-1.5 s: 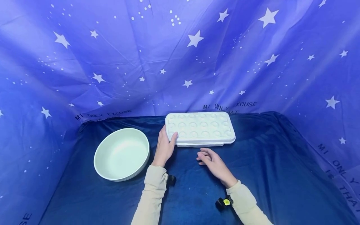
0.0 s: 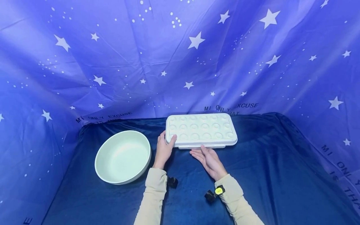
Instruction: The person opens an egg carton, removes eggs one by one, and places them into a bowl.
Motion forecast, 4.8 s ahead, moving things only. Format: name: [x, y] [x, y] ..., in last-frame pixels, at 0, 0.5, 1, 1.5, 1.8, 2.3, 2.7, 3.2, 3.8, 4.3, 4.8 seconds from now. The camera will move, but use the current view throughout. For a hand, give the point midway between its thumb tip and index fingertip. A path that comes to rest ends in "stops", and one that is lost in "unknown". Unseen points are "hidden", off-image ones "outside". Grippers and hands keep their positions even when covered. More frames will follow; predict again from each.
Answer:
white plastic egg carton lid: [201, 129] [201, 129] [201, 129] [201, 129] [202, 129] [202, 129] [201, 128] [201, 128] [201, 127] [201, 126] [202, 121]
right hand: [204, 146] [207, 146] [207, 146] [207, 146] [207, 146] [206, 145] [206, 145] [206, 145] [207, 143] [207, 141] [206, 133]

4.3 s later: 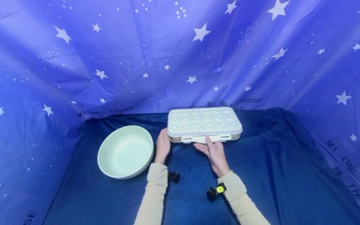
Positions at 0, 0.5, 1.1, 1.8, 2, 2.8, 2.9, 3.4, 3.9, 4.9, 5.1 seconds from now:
white plastic egg carton lid: [205, 121] [205, 117] [204, 109] [203, 101] [203, 99] stops
right hand: [211, 137] [210, 129] [212, 114] [209, 97] [206, 93] [204, 84] [204, 84] [204, 83] [204, 86] [207, 116] [206, 122]

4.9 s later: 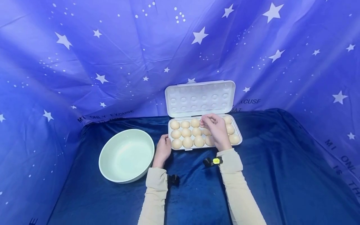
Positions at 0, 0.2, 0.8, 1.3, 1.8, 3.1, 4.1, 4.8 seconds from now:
left hand: [173, 137] [173, 137] [173, 134] [166, 131] [144, 134] [105, 147] [107, 151] [106, 152]
right hand: [207, 117] [206, 123] [199, 130] [192, 134] [185, 139] [181, 142] [178, 142] [178, 141]

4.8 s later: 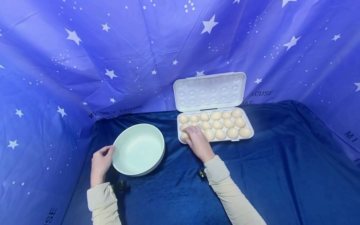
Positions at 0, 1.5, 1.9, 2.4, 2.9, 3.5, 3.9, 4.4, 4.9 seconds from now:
light brown egg: [184, 137] [157, 134] [148, 140] [147, 143] [149, 144] [144, 141] [146, 142] [134, 144] [134, 144]
right hand: [187, 135] [161, 134] [153, 141] [152, 145] [154, 146] [155, 144] [155, 141] [168, 133] [183, 127]

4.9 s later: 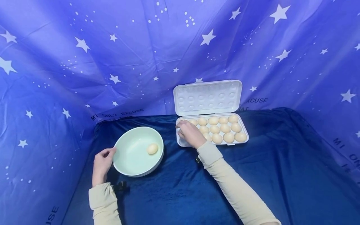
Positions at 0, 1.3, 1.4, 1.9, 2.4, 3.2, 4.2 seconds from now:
light brown egg: hidden [182, 132] [182, 132] [177, 129] [163, 132] [154, 144] [152, 146]
right hand: [182, 130] [186, 132] [186, 132] [180, 129] [166, 133] [157, 144] [156, 147]

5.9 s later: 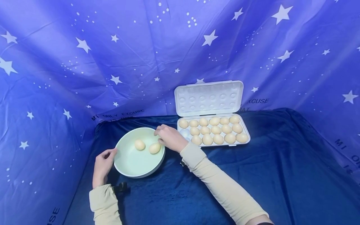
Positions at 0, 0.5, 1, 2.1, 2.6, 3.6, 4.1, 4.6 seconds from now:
light brown egg: [183, 124] [183, 124] hidden [181, 123] [181, 123] [182, 123] [180, 122] [173, 122]
right hand: [161, 137] [170, 133] [179, 127] [186, 125] [185, 124] [185, 122] [183, 122] [177, 122]

